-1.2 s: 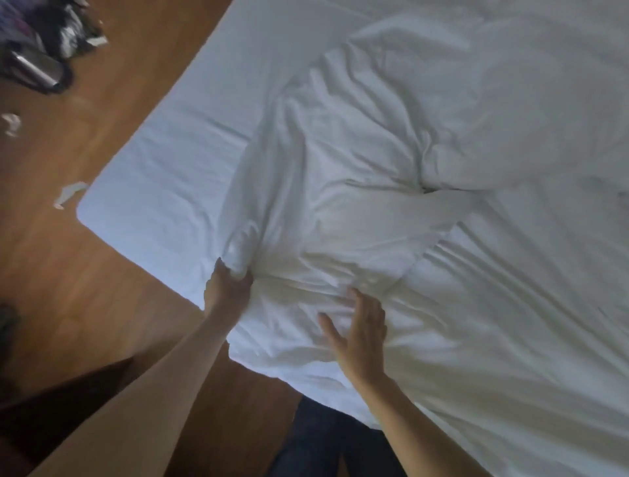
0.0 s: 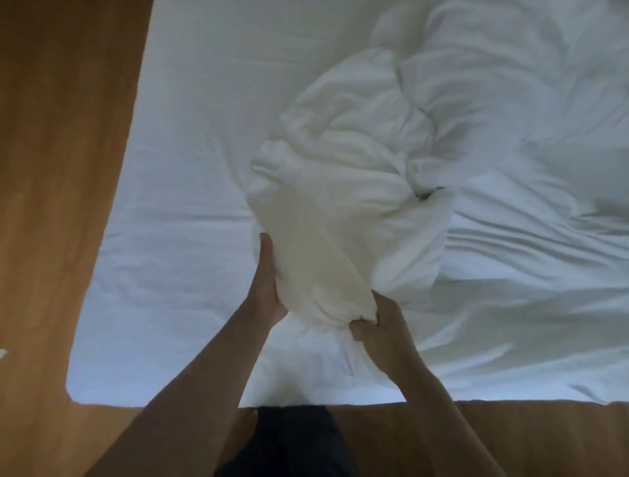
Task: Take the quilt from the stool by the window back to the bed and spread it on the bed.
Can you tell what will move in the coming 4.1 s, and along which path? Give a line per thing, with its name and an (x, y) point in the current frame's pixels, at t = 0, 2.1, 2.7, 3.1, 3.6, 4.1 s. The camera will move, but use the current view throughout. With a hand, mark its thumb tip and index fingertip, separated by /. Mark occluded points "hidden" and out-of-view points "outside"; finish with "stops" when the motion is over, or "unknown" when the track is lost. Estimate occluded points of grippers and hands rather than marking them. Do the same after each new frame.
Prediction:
white quilt: (442, 197) (253, 214) (285, 166) (332, 160) (317, 121) (303, 81)
left hand: (255, 234)/(290, 239) (109, 218)/(117, 200) (121, 159)/(122, 173) (272, 132)/(264, 152) unknown
right hand: (357, 329)/(343, 308) (62, 282)/(90, 340) (161, 176)/(180, 179) (196, 212)/(195, 205) outside/(255, 57) outside

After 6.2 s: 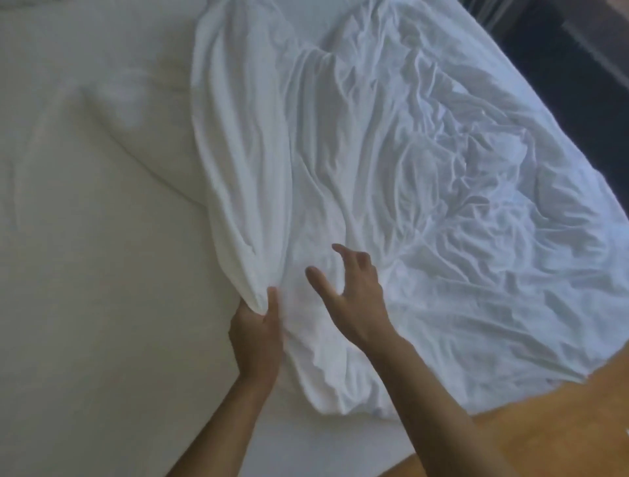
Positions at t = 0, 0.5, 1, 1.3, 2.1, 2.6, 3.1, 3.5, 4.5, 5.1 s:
white quilt: (393, 207) (381, 213) (279, 243) (233, 273) (181, 349) (129, 360) (156, 359) (144, 350) (120, 158) (181, 101)
left hand: (268, 286)/(263, 287) (222, 323)/(233, 324) (122, 304)/(126, 312) outside (37, 470)/outside outside outside (25, 413)/(26, 422) (19, 163)/(26, 170) (101, 60)/(116, 85)
right hand: (309, 268)/(332, 243) (301, 282)/(303, 282) (224, 377)/(237, 334) (88, 398)/(163, 344) (107, 474)/(148, 421) outside outside outside/(47, 443) (45, 169)/(84, 153) (113, 139)/(100, 145)

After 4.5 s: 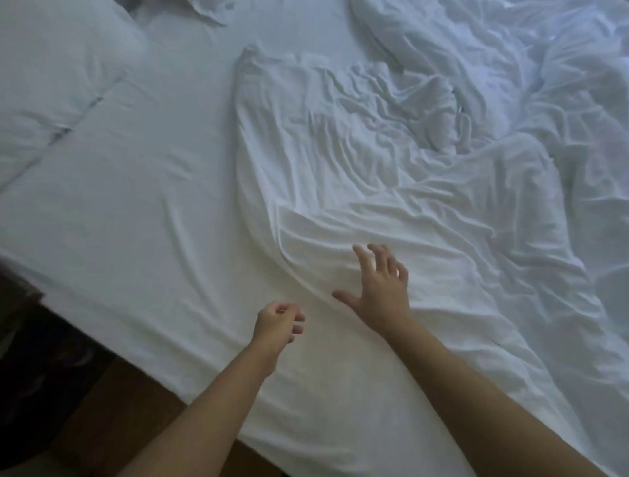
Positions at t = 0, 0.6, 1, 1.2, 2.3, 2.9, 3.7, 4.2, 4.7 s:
white quilt: (482, 207) (442, 126) (419, 142) (360, 148) (163, 90) (133, 195) (193, 200) (346, 119) (353, 146)
left hand: (295, 306)/(297, 310) (260, 151)/(282, 168) (260, 176)/(259, 189) (234, 222)/(238, 247) outside outside (59, 192)/(54, 164) (212, 114)/(201, 115) (237, 119)/(230, 119)
right hand: (334, 289)/(358, 245) (352, 217)/(360, 229) (299, 176)/(306, 175) (221, 190)/(256, 166) (44, 172)/(51, 155) (116, 165)/(124, 140) (124, 152)/(115, 141) (265, 90)/(286, 91) (350, 66)/(376, 74)

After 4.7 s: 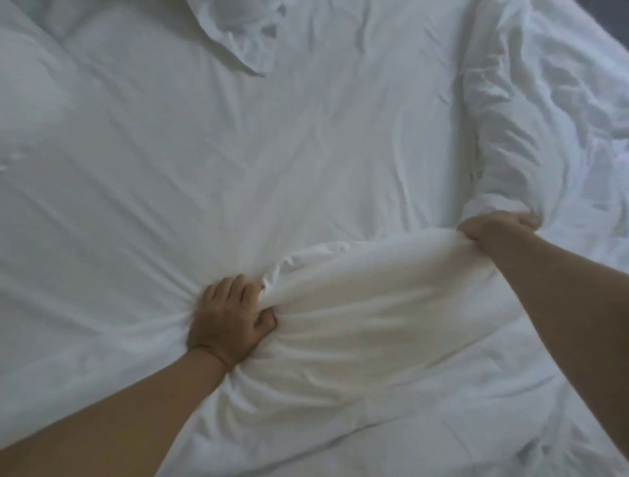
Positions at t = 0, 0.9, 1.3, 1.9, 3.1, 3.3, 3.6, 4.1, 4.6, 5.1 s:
white quilt: (442, 344) (347, 234) (338, 226) (336, 309) outside outside outside outside outside outside
left hand: (265, 302)/(250, 291) (89, 257)/(78, 257) (106, 257)/(88, 252) (98, 244)/(87, 242) outside outside outside outside outside outside
right hand: (462, 210)/(488, 220) (347, 37)/outside (355, 45)/(375, 60) (195, 324)/(228, 275) outside outside outside outside outside outside

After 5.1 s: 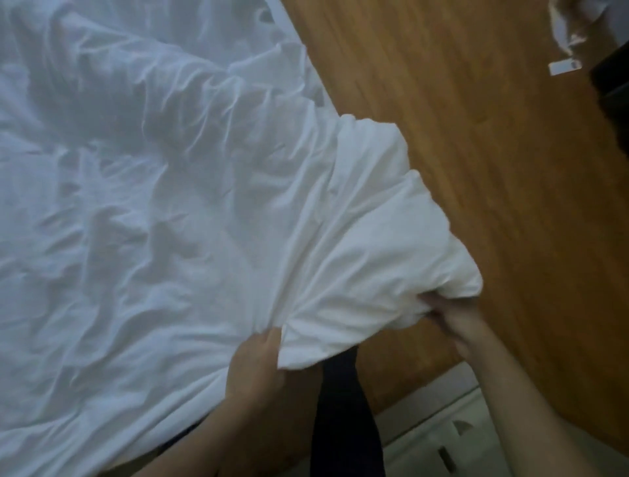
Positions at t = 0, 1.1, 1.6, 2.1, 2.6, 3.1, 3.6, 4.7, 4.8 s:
white quilt: (177, 216) (172, 126) (161, 160) (199, 181) (183, 114) (136, 12) (109, 51) outside outside
right hand: (408, 289)/(414, 272) (372, 149)/(392, 151) (296, 86)/(306, 108) outside/(346, 6) outside/(346, 31) outside outside outside outside

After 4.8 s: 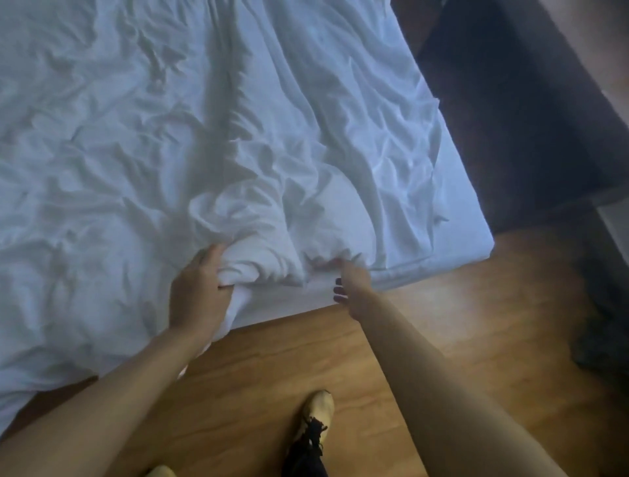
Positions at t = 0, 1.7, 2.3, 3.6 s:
white quilt: (197, 148) (324, 121) (332, 144) (375, 133)
left hand: (222, 274)/(225, 249) (338, 249)/(316, 234) (431, 292)/(407, 237) (504, 281)/(490, 262)
right hand: (337, 258)/(334, 272) (394, 198)/(396, 207) (509, 149)/(484, 176) (490, 203)/(488, 196)

